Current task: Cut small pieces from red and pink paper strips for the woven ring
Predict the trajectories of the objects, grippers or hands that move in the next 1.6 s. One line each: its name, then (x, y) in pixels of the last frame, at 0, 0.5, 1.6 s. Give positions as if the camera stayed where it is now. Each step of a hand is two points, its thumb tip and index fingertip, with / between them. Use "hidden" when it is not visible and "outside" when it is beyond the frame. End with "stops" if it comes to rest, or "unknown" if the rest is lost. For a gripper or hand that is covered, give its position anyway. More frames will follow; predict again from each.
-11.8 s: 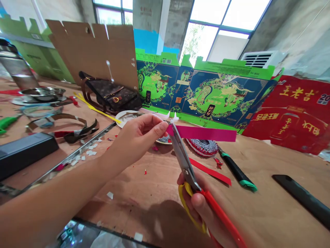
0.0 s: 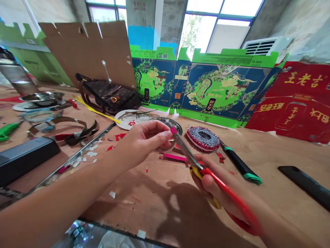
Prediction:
scissors with red and yellow handles: (200, 169) (213, 157) (212, 156)
small pink paper piece: (173, 130) (191, 164) hidden
left hand: (176, 135)/(170, 137) (197, 167)/(191, 169) (190, 152)/(185, 155)
right hand: (200, 172)/(185, 163) (194, 165)/(197, 151) (210, 159)/(195, 149)

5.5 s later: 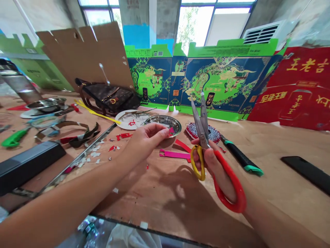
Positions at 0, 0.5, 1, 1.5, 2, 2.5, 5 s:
scissors with red and yellow handles: hidden hidden hidden (230, 136) (220, 140) hidden (245, 133)
long pink paper strip: (175, 154) (175, 154) (175, 154) (180, 154) (182, 155) (180, 153) (181, 158)
red paper scrap with cutout: hidden (193, 160) (193, 160) (193, 160) (193, 160) (193, 160) (137, 149)
left hand: (172, 129)/(169, 134) (171, 125)/(169, 126) (174, 141)/(175, 143) (172, 155)/(175, 156) (177, 156)/(173, 154) (175, 156)/(173, 153) (144, 141)/(138, 147)

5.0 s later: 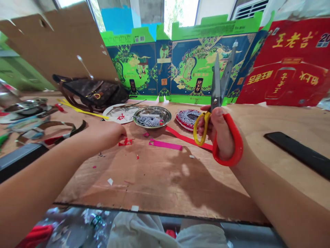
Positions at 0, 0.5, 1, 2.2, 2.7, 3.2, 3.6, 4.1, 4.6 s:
long pink paper strip: (166, 145) (169, 146) (169, 148) (170, 153) (159, 145) (157, 140) (147, 140) stops
woven paper ring: (190, 118) (190, 118) (190, 118) (190, 118) (190, 118) (190, 119) (188, 115) (174, 117) (168, 122)
left hand: (131, 133)/(126, 140) (162, 152)/(167, 148) (160, 150)/(165, 148) (165, 154)/(168, 154) (159, 146)/(162, 144) (159, 137)/(157, 127) (154, 128)/(151, 124) (171, 137)/(169, 125) (159, 128)/(158, 110)
right hand: (213, 108)/(203, 112) (211, 110)/(200, 112) (203, 115)/(195, 116) (236, 129)/(240, 128) (238, 126)/(239, 124) (197, 112)/(205, 119) (198, 108)/(203, 102) (196, 112)/(191, 109) (190, 119)/(189, 117)

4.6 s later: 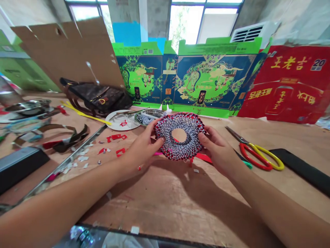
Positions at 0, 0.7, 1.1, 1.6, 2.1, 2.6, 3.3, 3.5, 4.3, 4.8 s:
woven paper ring: (179, 136) (179, 135) (176, 137) (174, 136) (181, 128) (182, 132) (186, 129) (187, 129) (181, 136) hidden
left hand: (165, 138)/(164, 120) (161, 129)/(164, 120) (162, 129)/(162, 120) (156, 126)/(161, 115) (170, 141)/(161, 109) (167, 143)/(164, 112) (168, 143)/(167, 117) (169, 145)/(168, 118) (166, 137)/(167, 116) (179, 154)/(181, 134)
right hand: (197, 131)/(195, 129) (196, 132)/(194, 127) (192, 136)/(194, 130) (192, 138)/(193, 120) (204, 128)/(201, 119) (202, 129)/(199, 116) (200, 131)/(205, 114) (201, 130)/(206, 114) (197, 135)/(198, 117) (236, 123)/(250, 103)

